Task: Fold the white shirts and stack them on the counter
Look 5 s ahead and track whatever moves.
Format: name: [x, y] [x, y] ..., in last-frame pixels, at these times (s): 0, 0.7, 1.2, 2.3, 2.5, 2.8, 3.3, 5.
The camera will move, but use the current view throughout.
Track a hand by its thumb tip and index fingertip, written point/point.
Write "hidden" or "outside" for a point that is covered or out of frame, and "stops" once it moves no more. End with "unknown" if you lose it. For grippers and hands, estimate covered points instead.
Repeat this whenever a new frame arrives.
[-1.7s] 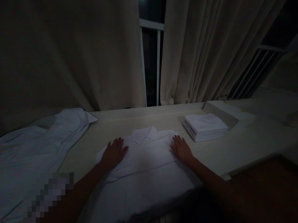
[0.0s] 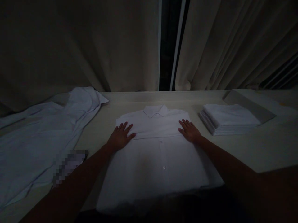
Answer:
white collared button-up shirt: [157, 155] [157, 155] [157, 155] [160, 150] [161, 152] [162, 150] [160, 152] [165, 176]
left hand: [134, 135]/[132, 125] [136, 121]/[134, 114] [138, 118]/[135, 110] [103, 214]/[102, 207] [94, 221]/[91, 213] [110, 209]/[105, 206] unknown

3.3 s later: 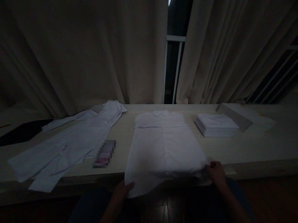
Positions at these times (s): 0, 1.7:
white collared button-up shirt: [164, 151] [168, 168]
right hand: [207, 164]/[211, 163] [214, 174]/[214, 165]

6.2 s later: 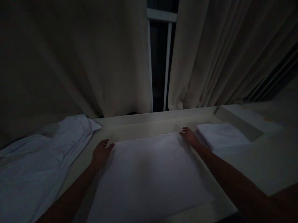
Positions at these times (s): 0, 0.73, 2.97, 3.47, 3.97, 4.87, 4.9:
white collared button-up shirt: [151, 177] [154, 190] stops
left hand: [114, 147]/[111, 144] outside/[124, 208] [105, 189]/[100, 197] [102, 189]/[101, 192] [150, 189]/[149, 174] [149, 191]/[146, 174] [147, 192]/[144, 176]
right hand: [181, 135]/[183, 131] [203, 196]/[200, 181] [201, 198]/[201, 181] [202, 198]/[203, 181] [152, 184]/[152, 168] [136, 178]/[137, 164] [136, 184]/[135, 169]

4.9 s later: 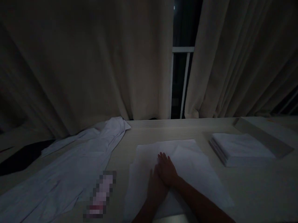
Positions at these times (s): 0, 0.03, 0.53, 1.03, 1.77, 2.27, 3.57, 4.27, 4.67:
left hand: [167, 179]/[165, 166] [166, 180]/[164, 167] [132, 211]/[133, 193] [134, 209]/[129, 193] [136, 209]/[130, 193] [137, 193]/[135, 178] outside/[241, 211] [189, 213]/[194, 193] [190, 215]/[193, 193]
right hand: [158, 165]/[158, 156] [158, 169]/[157, 160] [128, 206]/[127, 190] [128, 163]/[131, 154] [151, 208]/[150, 188] [211, 205]/[212, 187] [195, 151]/[201, 146] [173, 172]/[172, 161] [176, 146]/[177, 139]

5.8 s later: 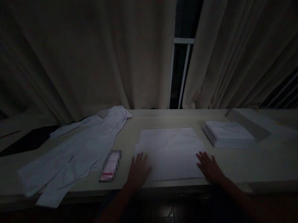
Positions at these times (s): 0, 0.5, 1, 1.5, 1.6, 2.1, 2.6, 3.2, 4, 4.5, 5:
left hand: [150, 167]/[147, 155] [158, 177]/[157, 163] [157, 176]/[157, 163] [157, 175]/[157, 162] [157, 176]/[158, 162] [158, 176]/[158, 163] [157, 175]/[156, 162] [157, 177]/[156, 163] [172, 174]/[173, 162] [152, 175]/[149, 161] [173, 151]/[174, 144]
right hand: [198, 165]/[196, 154] [174, 177]/[171, 164] unknown

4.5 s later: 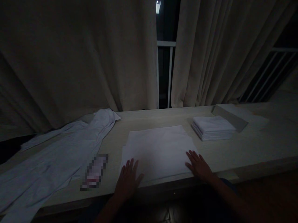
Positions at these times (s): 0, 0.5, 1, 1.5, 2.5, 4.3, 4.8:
white collared button-up shirt: [159, 153] [159, 153] [159, 153] [159, 153] [159, 153] [159, 151] [157, 144]
left hand: [142, 176]/[138, 162] [163, 149]/[164, 142] [157, 137]/[156, 132] [136, 137]/[133, 132] [126, 190]/[130, 172] unknown
right hand: [187, 165]/[187, 153] [162, 146]/[160, 142] [161, 135]/[160, 131] [174, 131]/[176, 127] [204, 179]/[198, 164] [188, 125]/[189, 121] [189, 157]/[188, 151]

